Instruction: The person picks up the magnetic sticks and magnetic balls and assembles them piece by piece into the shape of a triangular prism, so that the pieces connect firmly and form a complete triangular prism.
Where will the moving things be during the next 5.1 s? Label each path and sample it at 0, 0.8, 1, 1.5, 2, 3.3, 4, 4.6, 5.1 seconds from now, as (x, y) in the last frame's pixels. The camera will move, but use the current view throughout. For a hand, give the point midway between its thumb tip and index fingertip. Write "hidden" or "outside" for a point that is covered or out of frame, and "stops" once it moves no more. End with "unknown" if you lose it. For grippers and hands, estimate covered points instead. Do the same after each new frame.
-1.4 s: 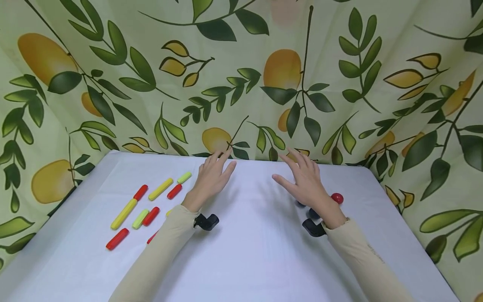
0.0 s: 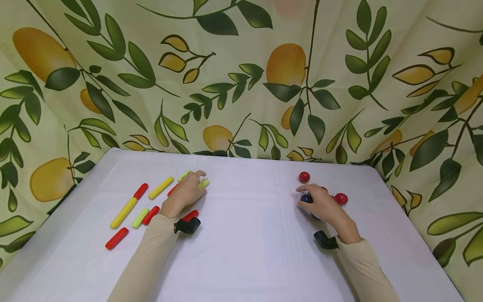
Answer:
short light green magnetic stick: (203, 184) (210, 187) (214, 189) (226, 199) (230, 207) (243, 224) stops
blue magnetic ball: (306, 199) (304, 200) (301, 200) (289, 206) (279, 212) (263, 222) (261, 224) stops
left hand: (207, 183) (210, 189) (215, 191) (227, 201) (232, 211) (246, 227) stops
right hand: (300, 198) (302, 202) (298, 204) (286, 210) (276, 217) (260, 228) (257, 229) stops

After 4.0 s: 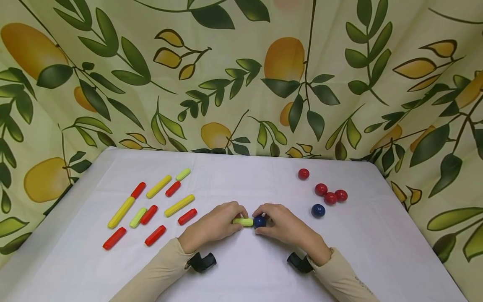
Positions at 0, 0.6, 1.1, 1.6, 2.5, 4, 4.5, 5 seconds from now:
short light green magnetic stick: (243, 222) (243, 220) (245, 223) (246, 224) (245, 224) (254, 224) (251, 220) (251, 217)
blue magnetic ball: (260, 222) (258, 224) (261, 225) (262, 226) (260, 230) (244, 235) (243, 232) (244, 231)
blue magnetic ball: (318, 211) (318, 211) (318, 211) (318, 211) (317, 209) (287, 211) (271, 211) (257, 203)
left hand: (246, 225) (245, 224) (247, 226) (249, 226) (248, 226) (256, 235) (250, 237) (250, 235)
right hand: (256, 227) (254, 229) (257, 230) (265, 225) (313, 214) (286, 213) (271, 214) (257, 206)

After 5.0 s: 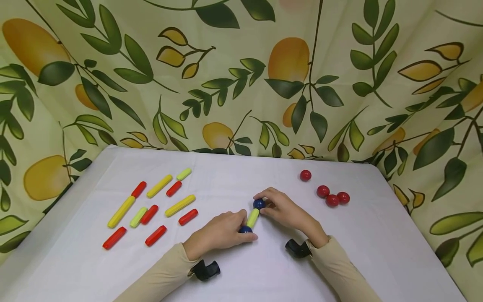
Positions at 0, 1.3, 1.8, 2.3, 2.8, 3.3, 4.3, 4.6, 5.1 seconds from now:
blue magnetic ball: (245, 232) (255, 239) (255, 239) (255, 239) (254, 239) (257, 239) (259, 241) (265, 234) (266, 228)
blue magnetic ball: (259, 204) (253, 205) (253, 206) (253, 206) (253, 206) (249, 207) (242, 211) (240, 210) (238, 211)
short red magnetic stick: (188, 217) (188, 217) (188, 217) (188, 217) (197, 217) (216, 215) (231, 217) (229, 222) (231, 228)
left hand: (252, 237) (254, 231) (222, 213) (201, 213) (202, 218) (221, 217) (235, 220) (236, 217) (240, 215)
right hand: (259, 207) (256, 207) (256, 208) (256, 208) (252, 209) (251, 212) (247, 217) (248, 217) (251, 216)

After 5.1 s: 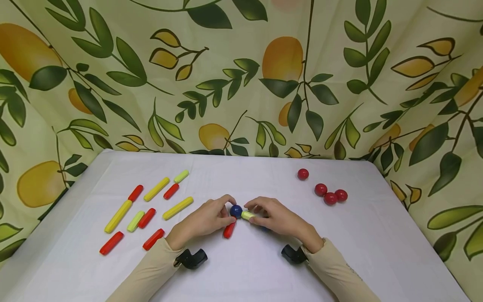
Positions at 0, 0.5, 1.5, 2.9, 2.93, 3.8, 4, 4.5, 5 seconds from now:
short light green magnetic stick: (251, 216) (250, 219) (250, 219) (248, 217) (247, 217) (244, 213) (244, 212) stops
blue magnetic ball: (265, 228) (266, 223) (266, 223) (263, 217) (263, 217) (258, 207) (258, 206) stops
blue magnetic ball: (235, 211) (234, 214) (234, 214) (230, 218) stops
red magnetic ball: (321, 190) (321, 190) (320, 188) (288, 197) (286, 198) (254, 232) (252, 235) (252, 238) (248, 240)
left hand: (238, 216) (237, 217) (236, 217) (236, 232) (236, 233) (237, 232) (237, 231) (239, 229) (237, 226)
right hand: (249, 217) (268, 200) (310, 187) (287, 201) (285, 202) (252, 239) (250, 242) (250, 246) (249, 237)

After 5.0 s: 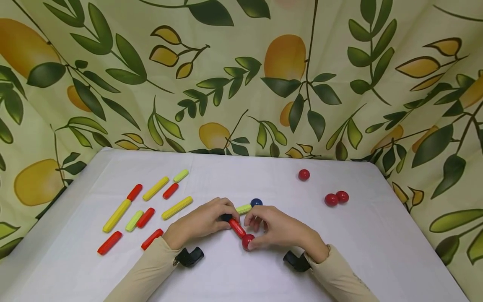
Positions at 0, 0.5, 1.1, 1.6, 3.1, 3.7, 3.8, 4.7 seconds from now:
blue magnetic ball: (257, 204) (257, 206) (262, 209) (264, 212) (261, 220) (260, 221) stops
blue magnetic ball: (226, 216) (226, 215) (231, 208) (233, 203) stops
short red magnetic stick: (238, 228) (237, 228) (236, 223) (235, 218) (230, 216) (229, 219) stops
red magnetic ball: (248, 242) (248, 242) (242, 240) (235, 236) (226, 233) (224, 235) hidden hidden
short red magnetic stick: (171, 190) (171, 190) (171, 190) (172, 190) (215, 203) (240, 223) (241, 224) (243, 227)
left hand: (237, 227) (236, 222) (199, 194) (177, 192) (215, 208) (242, 226) (243, 228) (242, 232)
right hand: (249, 239) (257, 213) (261, 213) (263, 216) (261, 225) (260, 226) stops

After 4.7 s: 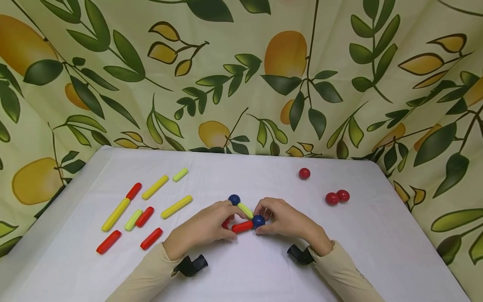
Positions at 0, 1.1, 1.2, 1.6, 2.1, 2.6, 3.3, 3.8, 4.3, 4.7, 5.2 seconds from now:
short red magnetic stick: (228, 219) (236, 209) (236, 209) (236, 210) (236, 211) (233, 216) stops
short light green magnetic stick: (180, 174) (180, 174) (180, 174) (180, 174) (180, 174) (180, 174) (181, 175) (185, 181) (190, 185) (196, 188) (201, 189)
left hand: (242, 231) (231, 231) (233, 231) (234, 232) (232, 229) (197, 190) (183, 181) (182, 185) (187, 187) (197, 187) (206, 191)
right hand: (258, 228) (253, 233) (251, 233) (251, 233) (251, 234) (251, 236) stops

